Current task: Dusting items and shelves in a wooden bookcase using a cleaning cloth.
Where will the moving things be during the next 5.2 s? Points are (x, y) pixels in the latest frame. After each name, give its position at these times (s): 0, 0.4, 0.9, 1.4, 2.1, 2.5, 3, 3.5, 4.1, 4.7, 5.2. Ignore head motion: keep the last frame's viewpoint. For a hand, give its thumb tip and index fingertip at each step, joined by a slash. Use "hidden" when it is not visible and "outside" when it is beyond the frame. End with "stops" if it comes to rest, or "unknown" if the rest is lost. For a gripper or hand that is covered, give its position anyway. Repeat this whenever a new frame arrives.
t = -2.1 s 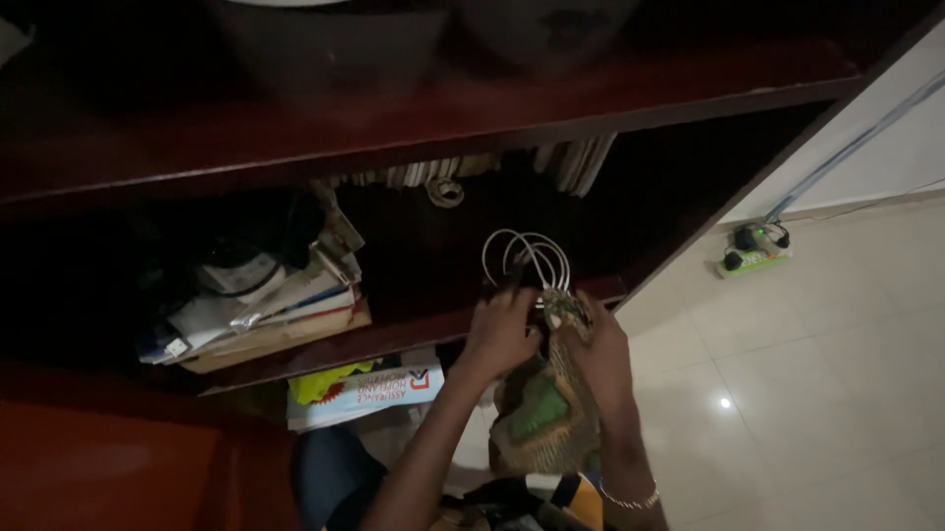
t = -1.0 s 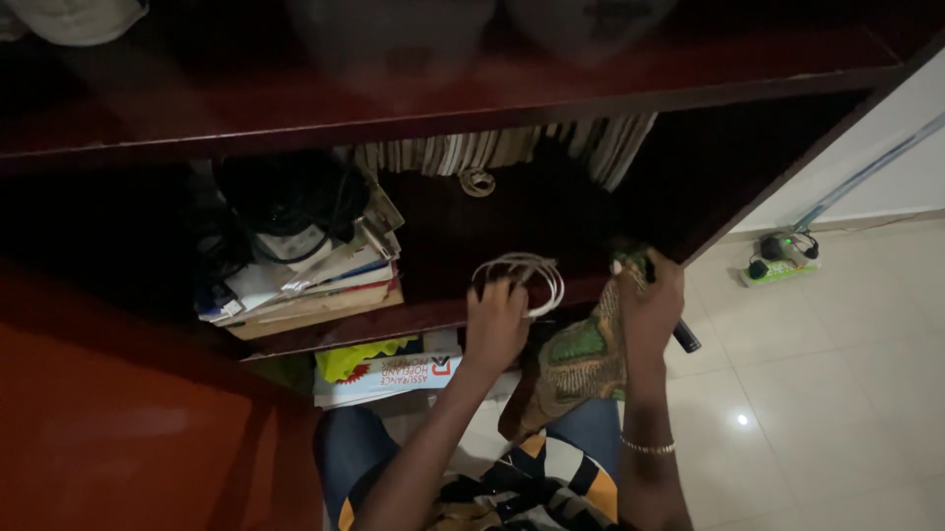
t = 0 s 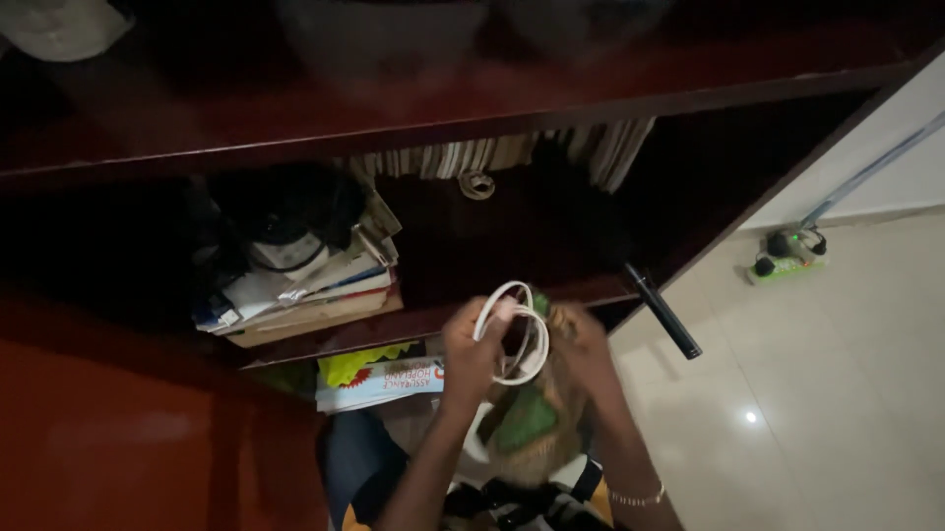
green and brown patterned cloth: (532, 413) (534, 435) (520, 433) (514, 462) (516, 356) (561, 351) (551, 355) (561, 362) (520, 363) (500, 398) (468, 398)
coiled white cable: (511, 333) (472, 306) (478, 303) (480, 337) (509, 364) (525, 378) hidden hidden hidden hidden hidden
left hand: (507, 308)/(513, 314) (412, 293)/(450, 309) (437, 300)/(454, 301) (441, 321)/(453, 345) (498, 364)/(512, 352) (517, 381)/(499, 411) (487, 354)/(452, 306) (496, 362)/(452, 304) (491, 385)/(452, 320) (450, 387)/(398, 320) (452, 392)/(419, 323)
right hand: (546, 321)/(546, 309) (539, 349)/(539, 348) (523, 336)/(513, 328) (504, 382)/(494, 379) (528, 345)/(542, 332) (590, 277)/(609, 261) (474, 316)/(466, 306) (588, 281)/(588, 284) (509, 302)/(528, 317) (463, 378)/(441, 367) (445, 329)/(434, 309)

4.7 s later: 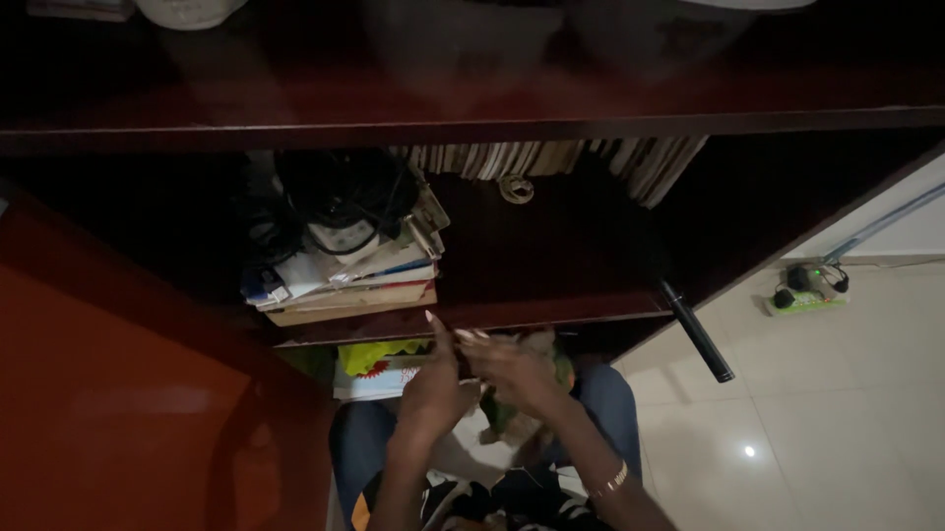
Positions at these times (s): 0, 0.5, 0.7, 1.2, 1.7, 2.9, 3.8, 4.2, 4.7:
green and brown patterned cloth: (524, 401) (494, 398) (521, 380) (584, 361) (597, 390) (626, 458) (619, 327) (586, 407) (601, 353)
coiled white cable: hidden hidden hidden (525, 364) (481, 259) (488, 270) stops
folded black umbrella: (650, 265) (650, 265) (650, 265) (650, 265) (650, 265) (584, 283) (572, 339) (556, 337) (548, 328)
left hand: (476, 385)/(429, 315) (476, 391)/(447, 320) (491, 386)/(450, 318) (517, 350)/(520, 342) (440, 268)/(447, 253) (570, 329)/(550, 299) (553, 355)/(566, 360) (525, 348)/(560, 385) (539, 336)/(551, 374)
right hand: (488, 378)/(468, 365) (475, 327)/(467, 307) (525, 326)/(522, 308) (625, 322)/(620, 302) (665, 332)/(663, 313) (676, 387)/(666, 377) (624, 302)/(639, 272) (581, 337)/(593, 301) (590, 250)/(594, 251)

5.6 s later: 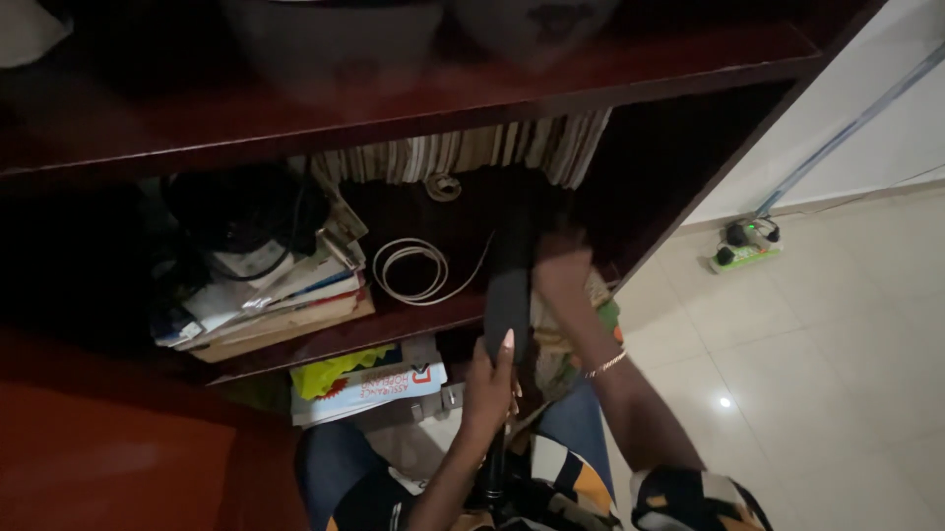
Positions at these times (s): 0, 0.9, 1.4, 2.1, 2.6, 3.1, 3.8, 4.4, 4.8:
green and brown patterned cloth: (569, 336) (609, 377) (655, 406) (529, 368) (494, 392) (507, 393) (460, 326) (511, 388) (495, 384)
coiled white cable: (413, 273) (413, 273) (413, 273) (413, 273) (408, 302) (438, 270) (574, 231) (573, 234) (558, 243)
folded black umbrella: (506, 317) (562, 280) (577, 255) (575, 266) stops
left hand: (509, 341)/(506, 340) (578, 308)/(541, 273) (590, 263)/(583, 291) (482, 303)/(477, 291) (445, 341)/(424, 320) (465, 309)/(460, 292) (581, 251)/(577, 230) (612, 293)/(595, 230) (486, 289)/(475, 266)
right hand: (545, 250)/(548, 249) (621, 344)/(628, 327) (712, 364)/(710, 333) (564, 291)/(572, 273) (488, 319)/(478, 306) (465, 314)/(469, 314) (471, 319)/(471, 309) (528, 305)/(541, 303) (485, 301)/(491, 304)

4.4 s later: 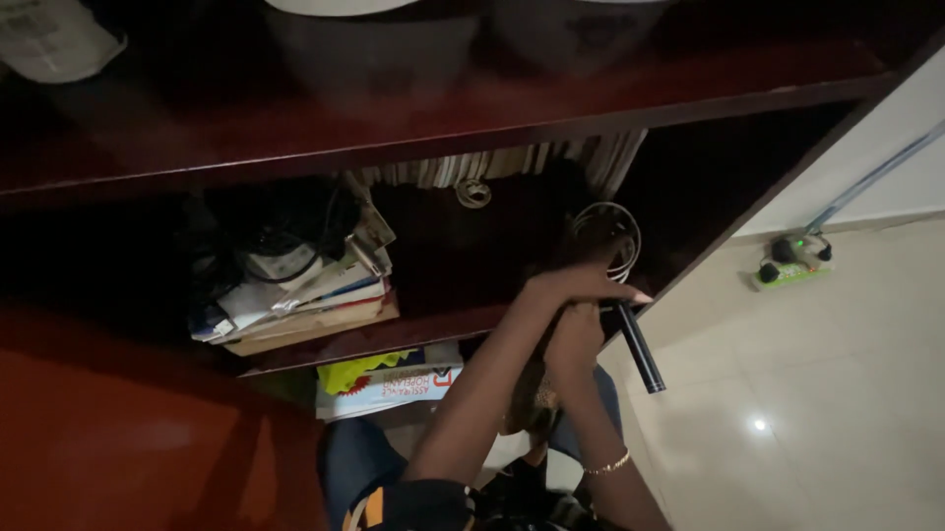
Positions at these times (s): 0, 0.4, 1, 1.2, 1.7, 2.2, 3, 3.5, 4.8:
green and brown patterned cloth: (532, 395) (516, 389) (491, 379) (489, 380) (469, 373) (392, 439) (468, 377) (504, 393) (486, 393)
coiled white cable: (605, 242) (592, 259) stops
small black cable bundle: (208, 265) (208, 265) (208, 265) (208, 265) (208, 265) (195, 274) (437, 348) (495, 266) (597, 253)
left hand: (642, 305)/(627, 237) (513, 296)/(503, 271) (425, 338)/(414, 316) (419, 336)/(409, 313) (336, 362)/(328, 359) (229, 289)/(201, 309) (446, 352)/(432, 323) (480, 270)/(466, 245) (409, 338)/(397, 324)
right hand: (554, 311)/(567, 310) (510, 305)/(516, 308) (491, 317)/(485, 313) (488, 311)/(499, 320) (479, 320)/(478, 303) (380, 390)/(357, 379) (480, 334)/(486, 310) (509, 293)/(522, 285) (430, 334)/(431, 325)

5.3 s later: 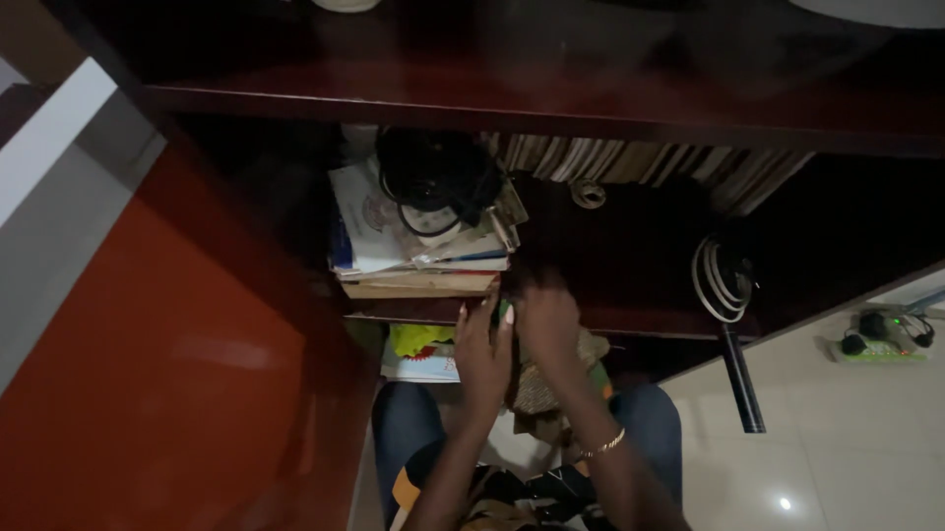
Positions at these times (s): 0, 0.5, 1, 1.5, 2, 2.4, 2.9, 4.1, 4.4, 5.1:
green and brown patterned cloth: (554, 381) (565, 368) (517, 364) (511, 358) (462, 302) (493, 357) (596, 401) (579, 399) (568, 341) (594, 391)
large black cable coil: (437, 177) (437, 177) (437, 177) (429, 167) (412, 167) (391, 209) (582, 299) (627, 241) (703, 216) (705, 238)
left hand: (505, 315)/(493, 295) (498, 313)/(499, 301) (399, 184)/(381, 191) (405, 193)/(379, 199) (393, 185)/(356, 171) (355, 217)/(306, 197) (563, 323)/(533, 297) (598, 244)/(577, 207) (654, 243)/(659, 211) (649, 255)/(648, 231)
right hand: (526, 304)/(532, 296) (589, 308)/(589, 299) (534, 322)/(530, 306) (536, 308)/(525, 290) (484, 250)/(486, 231) (522, 283)/(522, 265) (646, 324)/(651, 315) (606, 322)/(617, 328) (587, 320)/(601, 307) (583, 295)/(576, 297)

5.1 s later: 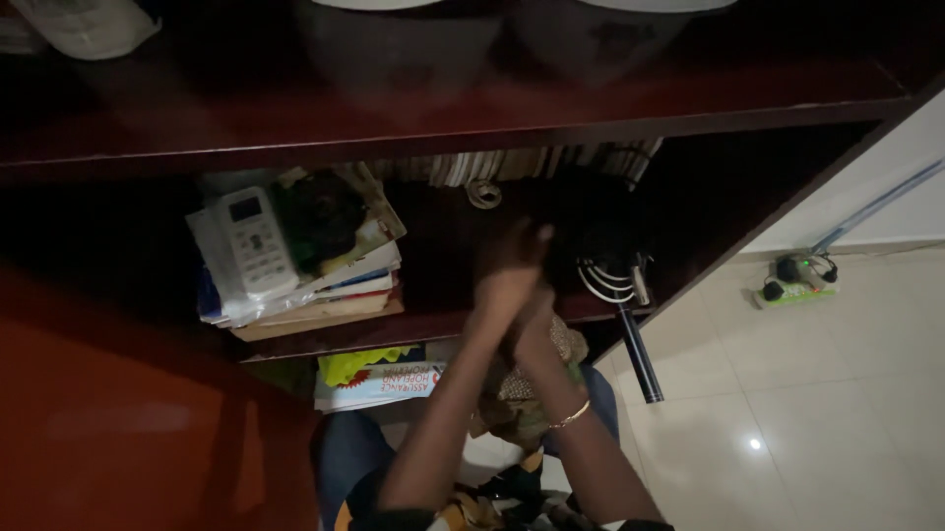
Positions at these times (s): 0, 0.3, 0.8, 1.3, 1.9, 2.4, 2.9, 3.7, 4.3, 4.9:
green and brown patterned cloth: (524, 386) (497, 392) (494, 393) (509, 376) (501, 402) (481, 395) (475, 393) (484, 378) (484, 366) (474, 392)
large black cable coil: (588, 221) (559, 224) (514, 238) (535, 225) (540, 218) stops
small round black device: (325, 211) (325, 211) (325, 211) (325, 211) (325, 211) (318, 218) (340, 216) (472, 292) (465, 299) (457, 305)
left hand: (544, 246)/(539, 223) (460, 290)/(450, 282) (446, 321)/(433, 296) (509, 293)/(499, 290) (495, 269)/(482, 240) (360, 228)/(287, 210) (371, 221)/(312, 199) (485, 306)/(468, 315) (467, 303)/(463, 284) (442, 292)/(440, 276)
right hand: (498, 294)/(494, 296) (485, 324)/(482, 314) (493, 310)/(497, 313) (540, 299)/(548, 309) (467, 332)/(473, 333) (503, 314)/(506, 304) (475, 326)/(477, 310) (494, 302)/(495, 298) (505, 310)/(502, 307) (477, 327)/(478, 320)

